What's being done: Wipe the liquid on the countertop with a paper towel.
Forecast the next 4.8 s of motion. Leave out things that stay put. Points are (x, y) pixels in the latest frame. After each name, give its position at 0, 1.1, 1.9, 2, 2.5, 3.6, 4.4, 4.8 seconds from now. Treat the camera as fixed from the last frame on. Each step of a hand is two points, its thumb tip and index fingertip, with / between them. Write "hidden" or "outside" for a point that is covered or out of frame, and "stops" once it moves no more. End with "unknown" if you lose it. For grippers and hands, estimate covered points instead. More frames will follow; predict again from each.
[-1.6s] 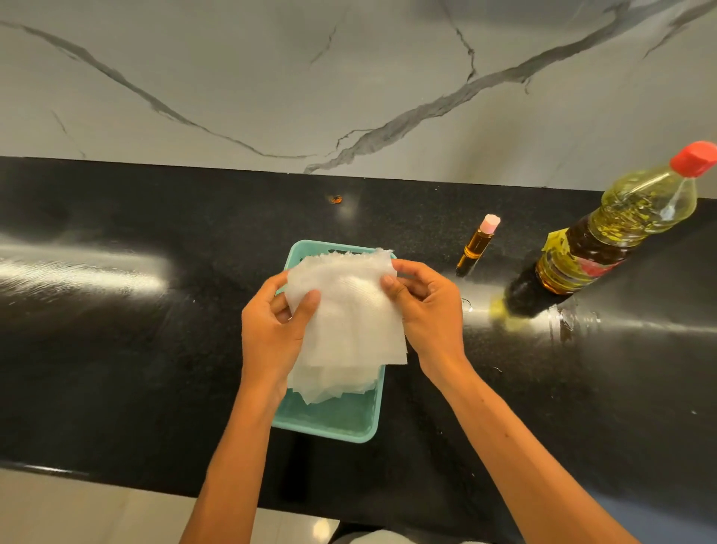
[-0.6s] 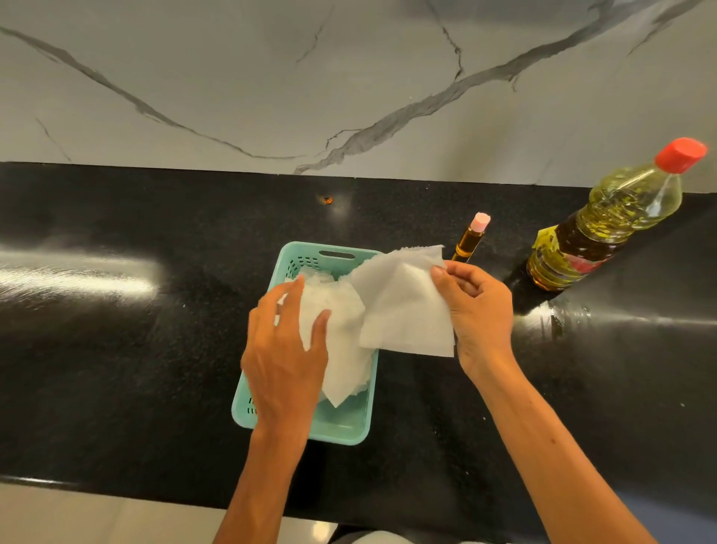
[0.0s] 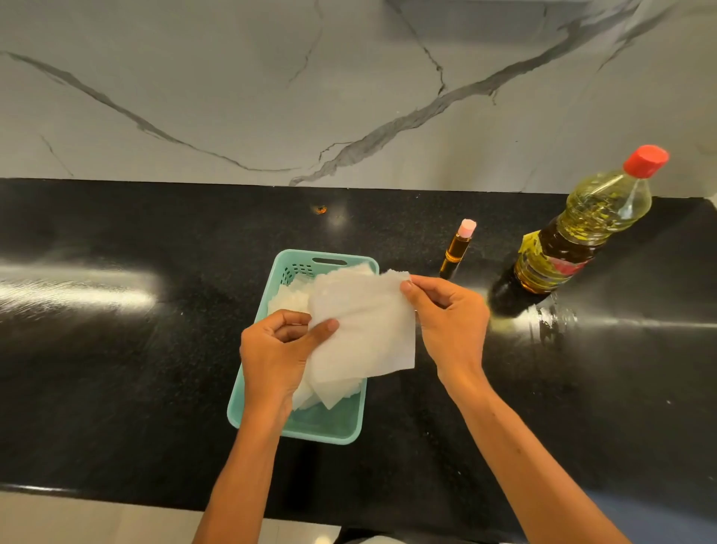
white paper towel: (363, 325) (545, 348) (514, 352) (523, 360) (528, 382) (518, 381) (461, 325) (464, 339)
white paper towel: (361, 325) (356, 320) (311, 338) stops
small amber bottle with pink cap: (458, 245) (458, 245) (458, 245) (458, 245) (458, 245) (495, 262) (439, 337) (440, 348)
left hand: (336, 318)/(314, 315) (312, 305)/(316, 296) (494, 361)/(481, 317) (541, 366)/(530, 332) (519, 379)/(546, 391) (493, 266)/(505, 247) (445, 334)/(442, 319) (440, 352)/(449, 312)
right hand: (408, 284)/(408, 271) (595, 349)/(607, 341) (541, 344)/(528, 325) (538, 342)/(524, 326) (525, 401)/(528, 367) (518, 377)/(520, 370) (462, 343)/(456, 328) (458, 344)/(455, 340)

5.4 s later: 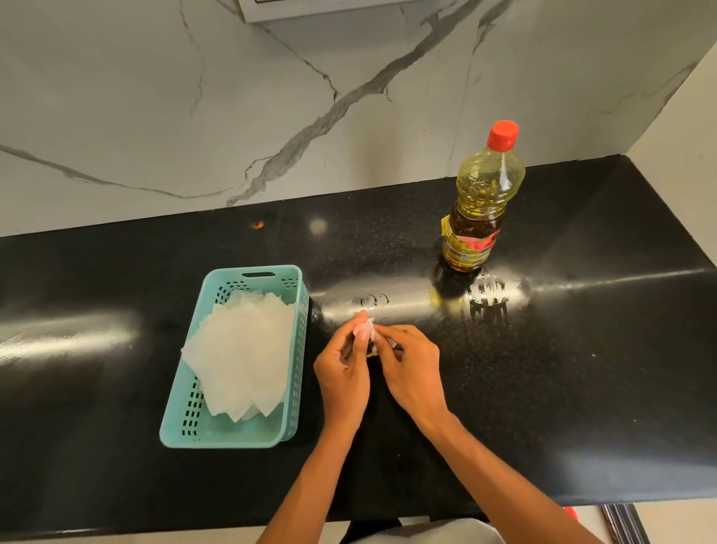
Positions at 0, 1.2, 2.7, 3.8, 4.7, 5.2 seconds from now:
white paper towel: (374, 335) (372, 343) (527, 299) (442, 318) (366, 346) (434, 346)
small amber bottle with pink cap: (366, 340) (361, 340) (367, 245) (369, 239) stops
left hand: (364, 328)/(366, 310) (357, 325)/(368, 312) (378, 246)/(368, 236) (361, 382)/(348, 356) (341, 374)/(327, 343) (347, 375)/(338, 346)
right hand: (378, 339)/(369, 328) (372, 333)/(360, 330) (540, 307)/(531, 309) (462, 356)/(443, 337) (392, 372)/(374, 349) (457, 385)/(430, 356)

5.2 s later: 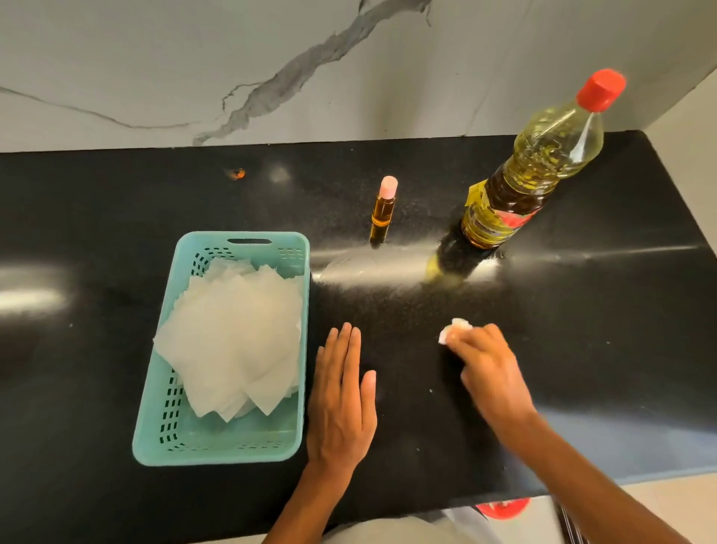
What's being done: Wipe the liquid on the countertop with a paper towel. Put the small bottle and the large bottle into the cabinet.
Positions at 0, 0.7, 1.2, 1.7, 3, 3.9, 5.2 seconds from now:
white paper towel: (454, 331) (496, 287) (447, 277) (548, 262) (346, 312) (551, 467) hidden
left hand: (365, 368)/(351, 332) (359, 368)/(352, 335) (363, 367)/(354, 337) (369, 369)/(358, 340) (381, 383)/(345, 323) (550, 465)/(542, 452) unknown
right hand: (477, 374)/(449, 343) (496, 323)/(480, 310) (465, 300)/(449, 287) (543, 286)/(531, 276) (367, 324)/(353, 316) (546, 487)/(550, 459) outside

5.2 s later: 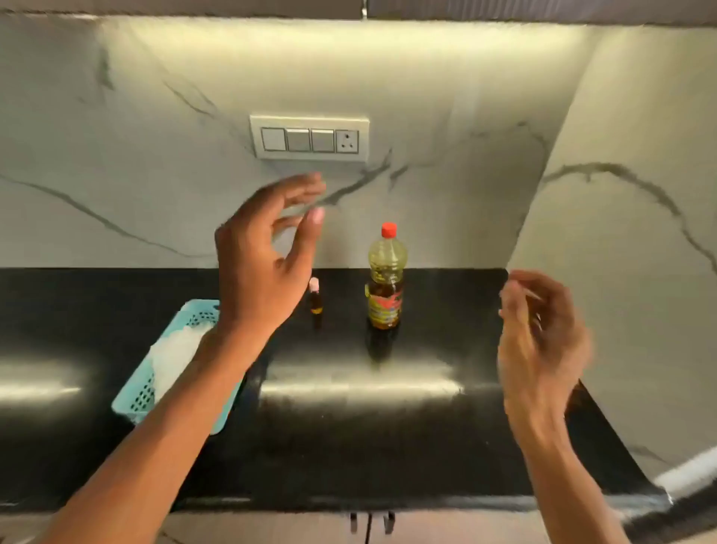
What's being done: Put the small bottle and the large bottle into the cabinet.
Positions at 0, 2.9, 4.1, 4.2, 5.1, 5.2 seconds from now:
small amber bottle with pink cap: (315, 297) hidden (312, 296) (310, 298) (87, 69) outside
large oil bottle with red cap: (385, 280) (385, 280) (377, 286) (371, 293) (290, 222) (249, 60)
left hand: (313, 209)/(317, 188) (149, 234)/(139, 226) (318, 300)/(312, 290) (317, 302)/(311, 290) (98, 52)/(86, 42) outside
right hand: (512, 288)/(512, 280) (240, 289)/(248, 277) (356, 284)/(377, 272) (350, 290)/(372, 279) (237, 215)/(280, 196) (170, 67)/(217, 55)

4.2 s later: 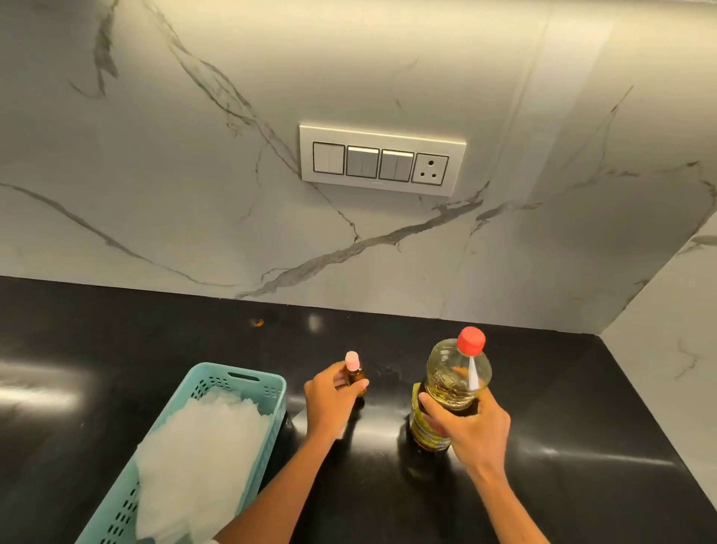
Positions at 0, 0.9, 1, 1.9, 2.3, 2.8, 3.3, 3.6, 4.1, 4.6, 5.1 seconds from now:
small amber bottle with pink cap: (355, 374) hidden hidden outside outside outside outside outside outside hidden hidden
large oil bottle with red cap: (447, 393) (418, 483) hidden outside outside outside hidden hidden hidden hidden hidden
right hand: (424, 397)/(451, 376) (323, 526)/(403, 392) unknown

